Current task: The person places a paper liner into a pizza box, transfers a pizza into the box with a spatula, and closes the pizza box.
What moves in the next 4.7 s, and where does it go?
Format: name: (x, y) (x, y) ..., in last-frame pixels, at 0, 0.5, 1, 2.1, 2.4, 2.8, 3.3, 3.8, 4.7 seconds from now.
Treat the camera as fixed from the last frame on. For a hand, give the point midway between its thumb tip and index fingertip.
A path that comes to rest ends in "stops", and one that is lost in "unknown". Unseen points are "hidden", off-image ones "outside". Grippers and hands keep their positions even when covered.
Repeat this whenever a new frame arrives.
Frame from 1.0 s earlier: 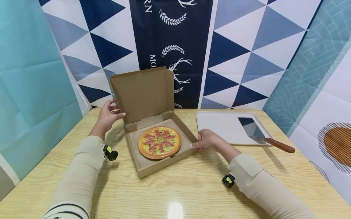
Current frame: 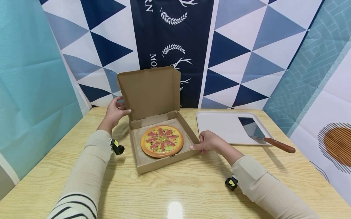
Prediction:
cardboard pizza box: (157, 121) (159, 120) (161, 120) (164, 119) stops
left hand: (132, 104) (135, 102) (138, 101) (142, 100) stops
right hand: (203, 146) (203, 147) (203, 149) (202, 152) (202, 153) (201, 154) (203, 145) (201, 128) (198, 99)

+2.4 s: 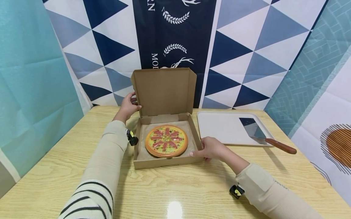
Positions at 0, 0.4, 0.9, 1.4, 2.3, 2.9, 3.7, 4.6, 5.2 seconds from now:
right hand: (202, 153) (202, 154) (204, 145) (202, 128) (199, 99) (198, 101) (198, 95) (200, 97) (201, 101)

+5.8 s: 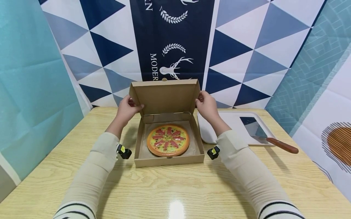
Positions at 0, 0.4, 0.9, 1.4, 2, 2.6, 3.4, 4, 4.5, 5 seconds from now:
cardboard pizza box: (167, 122) (167, 123) (168, 123) (168, 120) (171, 116) (172, 117) (172, 120) (172, 123) (172, 126) (172, 129)
left hand: (146, 102) (145, 97) (140, 83) (143, 79) (145, 78) (147, 81) (147, 89) (146, 94) (148, 100) (149, 105)
right hand: (203, 97) (206, 92) (205, 81) (202, 76) (203, 75) (205, 78) (206, 86) (208, 92) (208, 99) (207, 103)

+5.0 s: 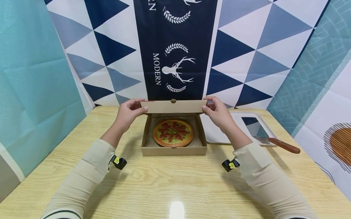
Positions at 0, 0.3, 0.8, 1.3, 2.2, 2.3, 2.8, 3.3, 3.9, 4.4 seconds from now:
left hand: (151, 104) (152, 108) (152, 116) (154, 125) (155, 136) (155, 136) (155, 139) (158, 134) (166, 133) (166, 135)
right hand: (209, 103) (209, 106) (209, 114) (208, 124) (209, 135) (209, 135) (209, 137) (207, 131) (196, 131) (196, 135)

